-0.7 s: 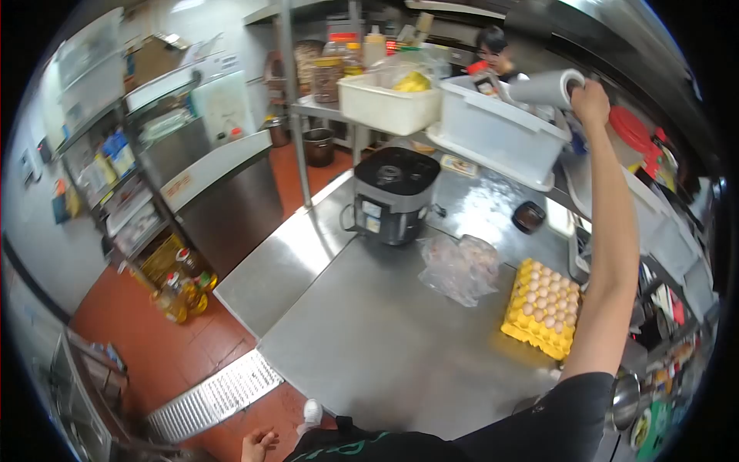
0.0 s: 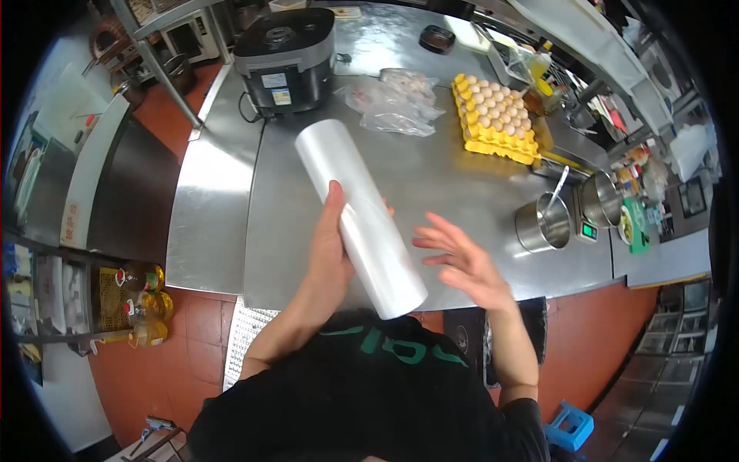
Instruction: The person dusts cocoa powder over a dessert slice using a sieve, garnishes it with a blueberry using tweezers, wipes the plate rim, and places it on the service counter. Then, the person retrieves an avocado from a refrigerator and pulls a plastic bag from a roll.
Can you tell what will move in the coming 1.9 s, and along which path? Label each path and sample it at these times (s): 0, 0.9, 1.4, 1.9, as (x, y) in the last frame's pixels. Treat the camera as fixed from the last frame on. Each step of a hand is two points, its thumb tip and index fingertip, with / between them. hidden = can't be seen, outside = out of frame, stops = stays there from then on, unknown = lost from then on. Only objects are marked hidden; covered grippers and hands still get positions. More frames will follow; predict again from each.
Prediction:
left hand: (332, 181)/(372, 194) (340, 200)/(371, 196) (319, 197)/(377, 190) (314, 201)/(370, 195)
right hand: (427, 281)/(427, 217) (384, 226)/(386, 189) (391, 207)/(385, 206) (394, 202)/(386, 204)

